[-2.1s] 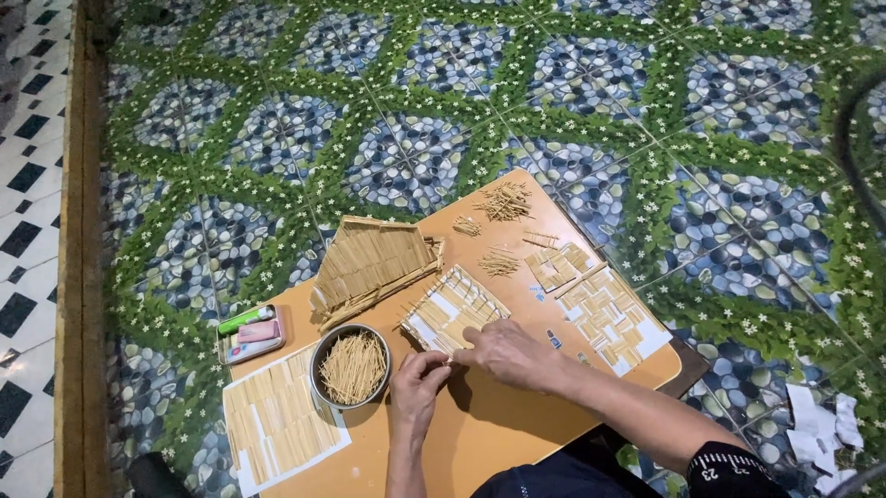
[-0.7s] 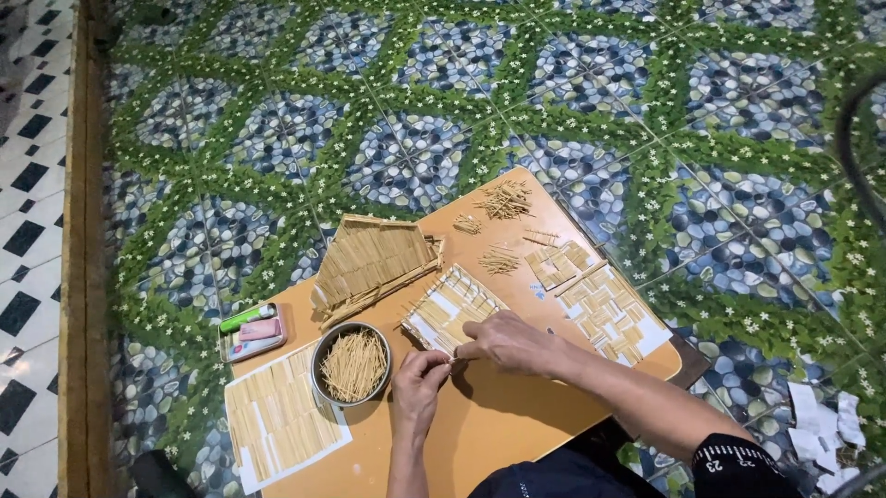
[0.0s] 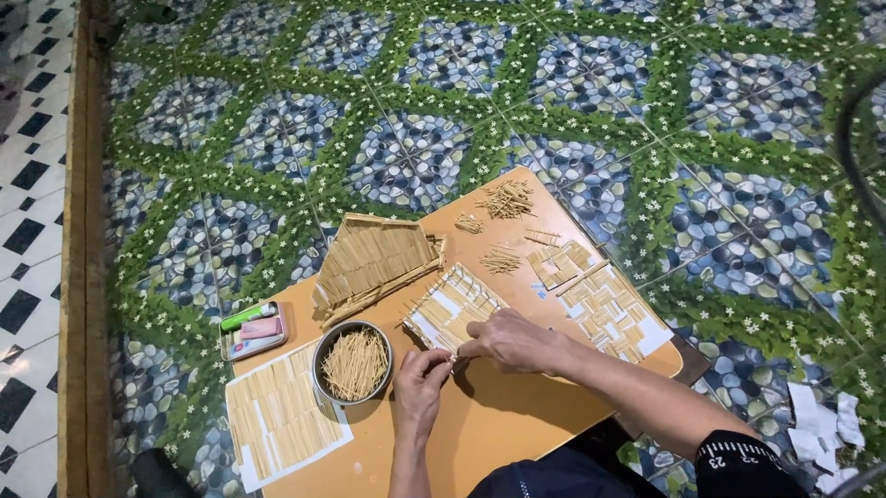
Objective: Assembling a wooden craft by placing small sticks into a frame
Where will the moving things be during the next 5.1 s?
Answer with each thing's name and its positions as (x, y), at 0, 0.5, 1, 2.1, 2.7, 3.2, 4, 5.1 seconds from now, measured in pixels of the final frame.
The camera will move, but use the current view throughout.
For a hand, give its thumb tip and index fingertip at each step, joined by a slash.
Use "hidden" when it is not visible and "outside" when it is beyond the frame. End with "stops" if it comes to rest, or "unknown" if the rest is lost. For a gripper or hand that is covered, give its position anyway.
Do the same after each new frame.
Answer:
left hand: (449, 361)/(451, 357) (449, 362)/(452, 357) (448, 366)/(452, 357) (455, 369)/(450, 354) (447, 370)/(447, 360) (447, 370)/(446, 355) (445, 371)/(449, 363) (437, 374)/(446, 378)
right hand: (490, 336)/(480, 357) (495, 339)/(485, 356) (484, 349)/(486, 362) (470, 359)/(469, 362) (482, 365)/(474, 364) (491, 339)/(495, 349) (465, 332)/(464, 346) (462, 348)/(454, 354)

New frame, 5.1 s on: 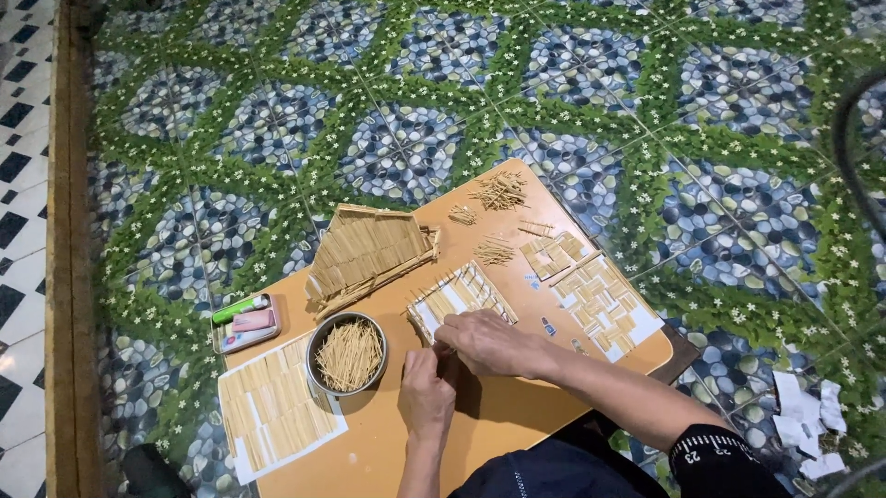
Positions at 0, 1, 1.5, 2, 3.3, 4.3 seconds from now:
square wooden stick frame: (460, 306) (463, 308) (466, 308) (464, 307) (461, 307) (448, 343)
left hand: (432, 365)/(441, 369) (448, 362)/(453, 348) (448, 367)/(443, 350) (448, 363)/(447, 355) (448, 363)/(454, 357) (453, 393)/(439, 366)
right hand: (456, 339)/(449, 345) (472, 345)/(462, 336) (473, 352)/(467, 334) (470, 342)/(467, 342) (468, 346)/(465, 350) (458, 361)/(451, 357)

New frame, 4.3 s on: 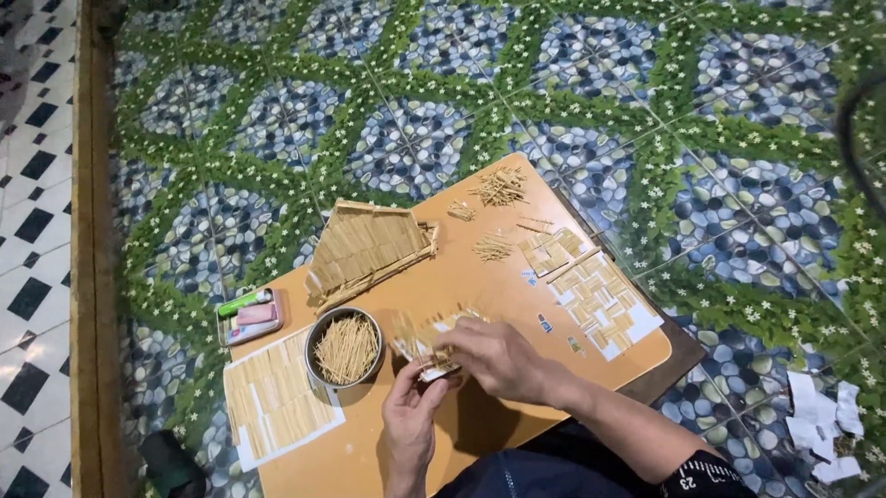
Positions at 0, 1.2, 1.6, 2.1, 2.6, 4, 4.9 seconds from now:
square wooden stick frame: (438, 336) (440, 326) (442, 324) (439, 324) (436, 325) (444, 308) (450, 303)
left hand: (443, 385)/(431, 358) (439, 382)/(429, 359) (442, 382)/(431, 362) (438, 376)/(426, 359) (430, 373)/(424, 355) (429, 362)/(436, 354) (422, 365)/(431, 359)
right hand: (445, 355)/(437, 351) (439, 356)/(446, 356) (443, 356)/(451, 362) (440, 357)/(445, 355) (441, 353)/(452, 353) (440, 342)/(441, 337) (335, 312)/(354, 321)

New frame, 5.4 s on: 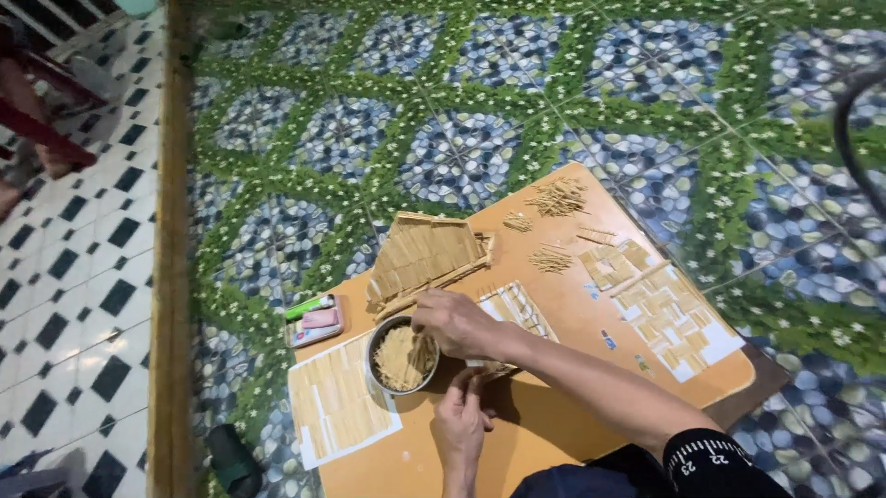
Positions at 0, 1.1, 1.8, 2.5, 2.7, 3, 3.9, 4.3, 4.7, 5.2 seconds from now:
square wooden stick frame: (514, 317) (500, 333) (493, 332) (504, 368) (503, 350) (499, 329) stops
thin wooden stick: (414, 343) (501, 399) (501, 399) (501, 399) (501, 399) (501, 399) (501, 399) (501, 399) hidden hidden
left hand: (476, 377)/(483, 370) (477, 383)/(479, 378) (476, 393)/(477, 387) (476, 444)/(481, 449) (492, 429)/(475, 417) (490, 390)/(482, 376) (485, 390)/(483, 377) stops
right hand: (429, 319)/(424, 329) (536, 367)/(532, 372) (554, 344)/(551, 347) (614, 366)/(610, 363) (600, 356)/(594, 353) (558, 325)/(555, 330) (536, 376)/(536, 383) (522, 379)/(524, 384) (524, 379)/(522, 384) (511, 377)/(514, 382)

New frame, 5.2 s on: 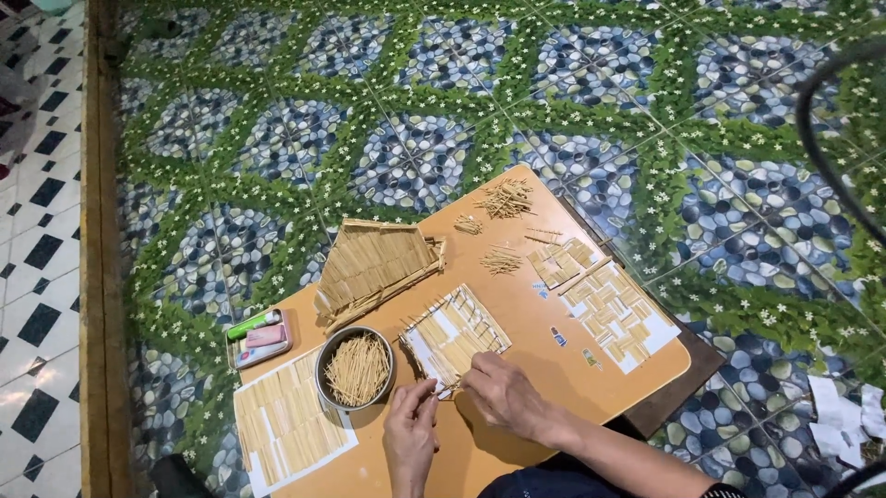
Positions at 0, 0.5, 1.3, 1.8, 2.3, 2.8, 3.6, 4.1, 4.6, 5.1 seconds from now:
left hand: (434, 398)/(437, 380) (434, 396)/(440, 384) (442, 399)/(443, 380) (444, 397)/(449, 382) (442, 397)/(445, 381) (442, 399)/(444, 380) (454, 403)/(448, 396) (447, 404)/(449, 404) (441, 411)/(443, 410) (441, 418)/(430, 414)
right hand: (465, 383)/(468, 388) (464, 382)/(465, 389) (466, 373)/(460, 376) (486, 387)/(481, 396) (487, 382)/(487, 394) (480, 382)/(483, 391) (500, 365)/(495, 372) (491, 338)/(490, 347) (514, 344)/(505, 345) (525, 357)/(520, 361)

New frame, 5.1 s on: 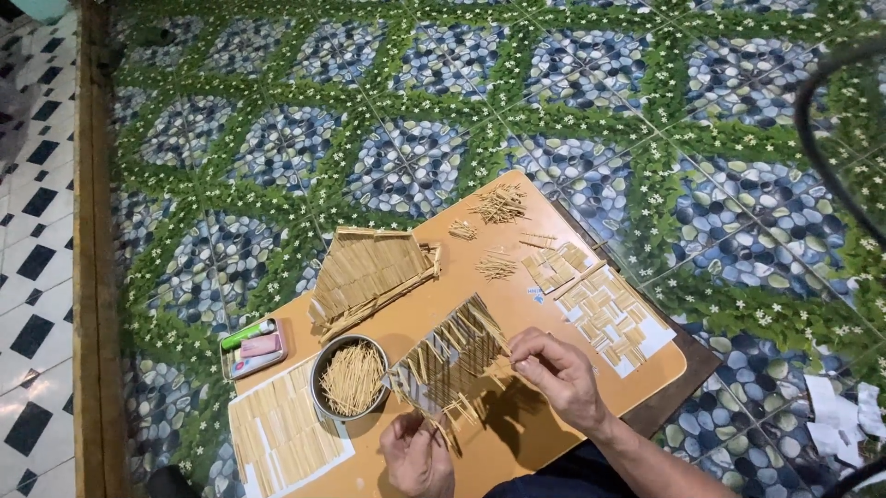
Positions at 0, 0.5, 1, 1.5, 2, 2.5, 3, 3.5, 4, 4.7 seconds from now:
square wooden stick frame: (447, 362) (450, 353) (456, 351) (462, 351) (463, 350) (463, 349) (463, 350) (463, 353) (465, 346) (465, 346)
left hand: (437, 426)/(427, 423) (444, 414)/(437, 405) (452, 407)/(447, 401) (455, 408)/(448, 399) (454, 406)/(449, 400) (441, 404)/(447, 395) (440, 398)/(449, 399) (446, 401)/(449, 409) (453, 404)/(453, 391) (453, 394)/(460, 397)
right hand: (520, 364)/(515, 368) (513, 358)/(504, 359) (496, 359)/(493, 363) (495, 402)/(487, 403) (487, 399)/(478, 401) (494, 391)/(479, 393) (497, 389)/(479, 393) (502, 386)/(487, 397) (504, 390)/(482, 388) (512, 387)/(487, 385)

